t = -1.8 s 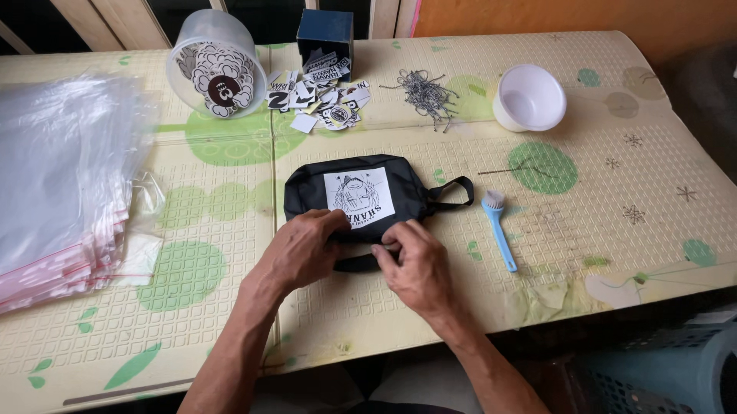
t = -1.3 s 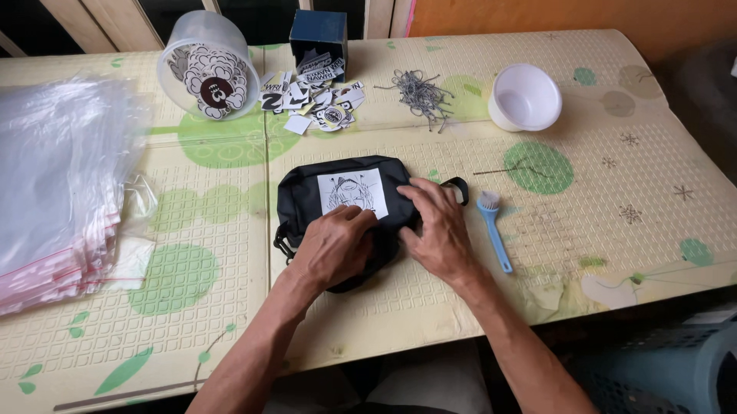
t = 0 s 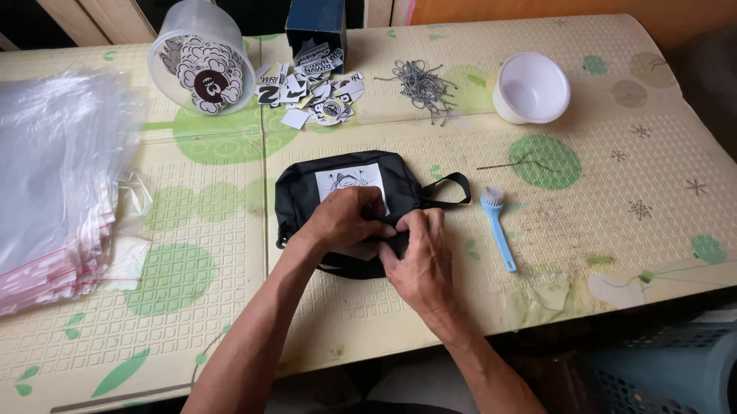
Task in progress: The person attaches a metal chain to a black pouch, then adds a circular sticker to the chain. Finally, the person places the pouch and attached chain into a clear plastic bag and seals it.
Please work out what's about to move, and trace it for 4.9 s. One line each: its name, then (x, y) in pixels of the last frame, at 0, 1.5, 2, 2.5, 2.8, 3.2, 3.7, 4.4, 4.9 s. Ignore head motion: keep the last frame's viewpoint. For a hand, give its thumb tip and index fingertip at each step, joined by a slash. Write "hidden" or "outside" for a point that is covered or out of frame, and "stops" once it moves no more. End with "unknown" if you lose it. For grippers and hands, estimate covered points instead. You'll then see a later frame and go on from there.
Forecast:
left hand: (389, 231)/(382, 219) (388, 214)/(386, 217) (356, 247)/(363, 235) (353, 241)/(359, 234) (356, 248)/(360, 238) (357, 238)/(357, 234) (357, 233)/(358, 230) (342, 246)/(350, 241) (372, 247)/(378, 238)
right hand: (381, 246)/(402, 230) (403, 223)/(408, 220) (367, 245)/(381, 238) (367, 242)/(377, 240) (371, 242)/(375, 245) (375, 236)/(377, 231) (372, 233)/(378, 237) (417, 219)/(428, 214) (410, 222)/(420, 219)

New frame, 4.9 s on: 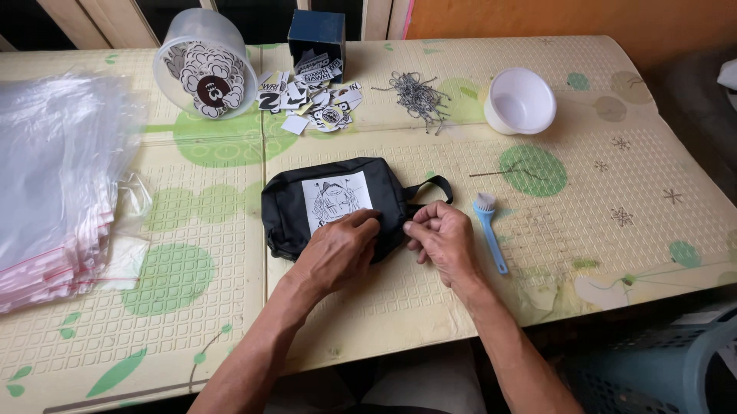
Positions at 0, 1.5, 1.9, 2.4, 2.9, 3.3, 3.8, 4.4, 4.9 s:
small metal ball chain: hidden hidden hidden (433, 79) (436, 34) (376, 139) (346, 161) (356, 160) (360, 166)
left hand: (369, 249)/(375, 239) (381, 240)/(374, 195) (387, 206)/(373, 192) (389, 203)/(372, 189) (387, 195)/(373, 182) (346, 143)/(336, 139) (352, 165)/(342, 154) (353, 153)/(348, 146) (357, 156)/(350, 145)
right hand: (406, 225)/(415, 222) (380, 215)/(381, 210) (412, 149)/(407, 151) (438, 80)/(435, 75) (443, 37)/(444, 33) (389, 122)/(394, 120) (348, 155)/(349, 152) (366, 148)/(355, 149) (376, 130)/(361, 159)

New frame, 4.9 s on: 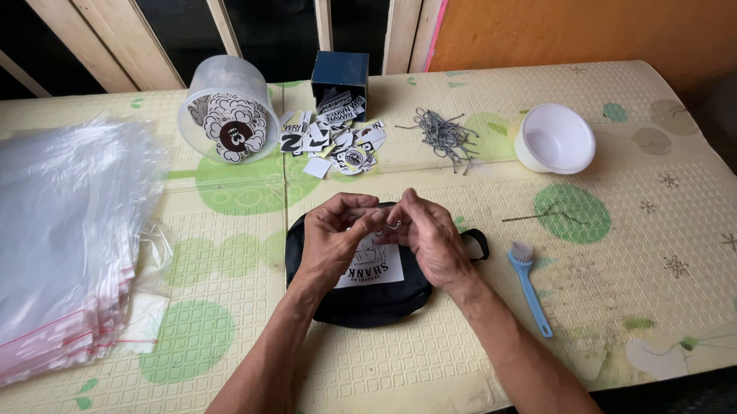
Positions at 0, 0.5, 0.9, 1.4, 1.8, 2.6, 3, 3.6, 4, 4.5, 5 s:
small metal ball chain: (389, 225) (379, 219) (379, 212) (375, 230) (380, 224) (411, 239) (443, 300) (428, 287) (430, 290) (429, 296) (425, 298)
left hand: (386, 215)/(378, 202) (380, 211)/(372, 198) (380, 209)/(373, 197) (374, 219)/(369, 208) (376, 214)/(369, 205) (406, 234)/(403, 227) (412, 304)/(413, 294) (403, 293)/(407, 288) (404, 301)/(410, 294) (410, 294)/(406, 292) (408, 291)/(403, 289)
right hand: (407, 190)/(390, 218) (378, 221)/(378, 220) (373, 216)/(376, 218) (378, 224)/(375, 221) (391, 204)/(371, 212) (413, 239)/(410, 243) (453, 304)/(447, 311) (438, 288)/(431, 293) (437, 293)/(432, 295) (436, 299)/(434, 303) (429, 298)/(430, 306)

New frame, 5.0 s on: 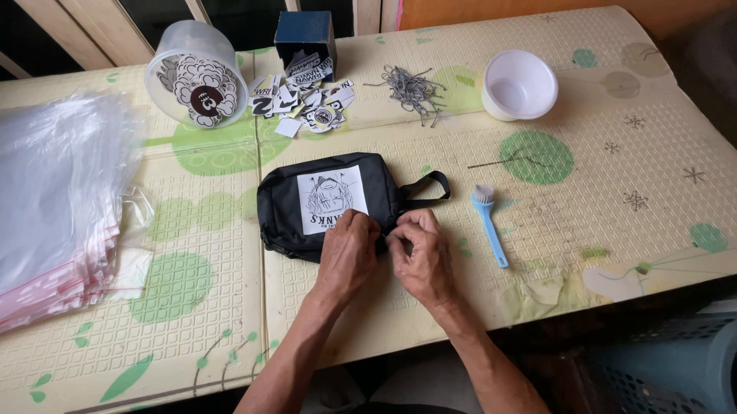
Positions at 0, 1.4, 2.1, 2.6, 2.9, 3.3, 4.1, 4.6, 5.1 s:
small metal ball chain: (388, 236) (383, 234) (382, 226) (391, 228) (394, 225) (394, 224) (396, 223) (398, 224) (397, 229)
left hand: (377, 235)/(373, 233) (377, 234)/(372, 231) (379, 233)/(382, 224) (389, 236)/(390, 228) (387, 233)/(389, 228) (386, 230)/(386, 229) (392, 220)/(385, 224) stops
right hand: (392, 236)/(394, 243) (387, 233)/(385, 238) (388, 227)/(384, 228) (393, 223)/(392, 223) (398, 220)/(394, 222) (400, 224)/(396, 223) (402, 234)/(396, 222) (400, 229)/(399, 218) (402, 231)/(397, 225)

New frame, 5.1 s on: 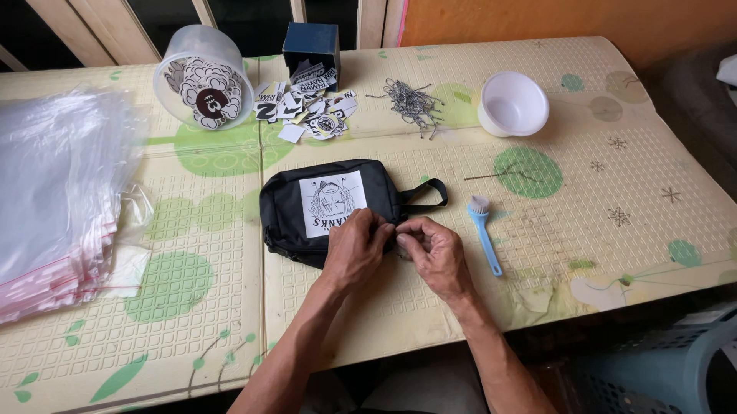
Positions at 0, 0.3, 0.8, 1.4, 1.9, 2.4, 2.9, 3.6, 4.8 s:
left hand: (390, 227)/(383, 231) (388, 225)/(381, 230) (386, 228)/(380, 232) (385, 229)/(382, 233) (384, 230)/(382, 234) (385, 228)/(383, 232) (381, 229)/(384, 234) (385, 244)/(376, 224) (379, 236)/(372, 217)

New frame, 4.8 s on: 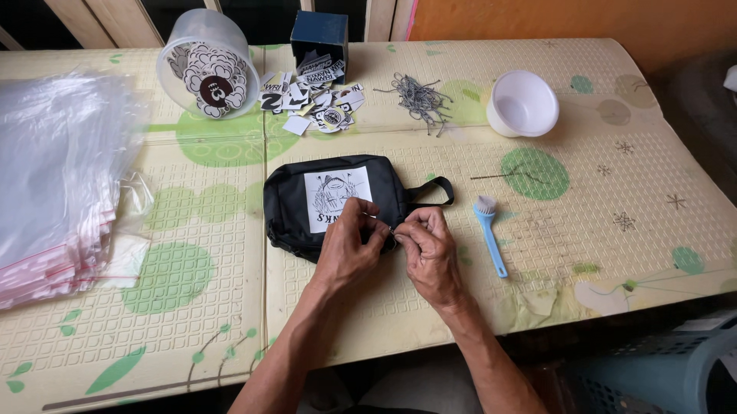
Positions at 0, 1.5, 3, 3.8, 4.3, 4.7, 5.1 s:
left hand: (384, 233)/(377, 214) (385, 234)/(375, 212) (382, 226)/(375, 210) (379, 222)/(380, 212) (384, 226)/(385, 220) (387, 227)/(386, 220) (400, 240)/(398, 230)
right hand: (400, 230)/(397, 236) (399, 231)/(397, 234) (400, 234)/(398, 231) (405, 246)/(402, 244) (398, 236)/(395, 231) (395, 233)/(392, 232) (408, 227)/(402, 231)

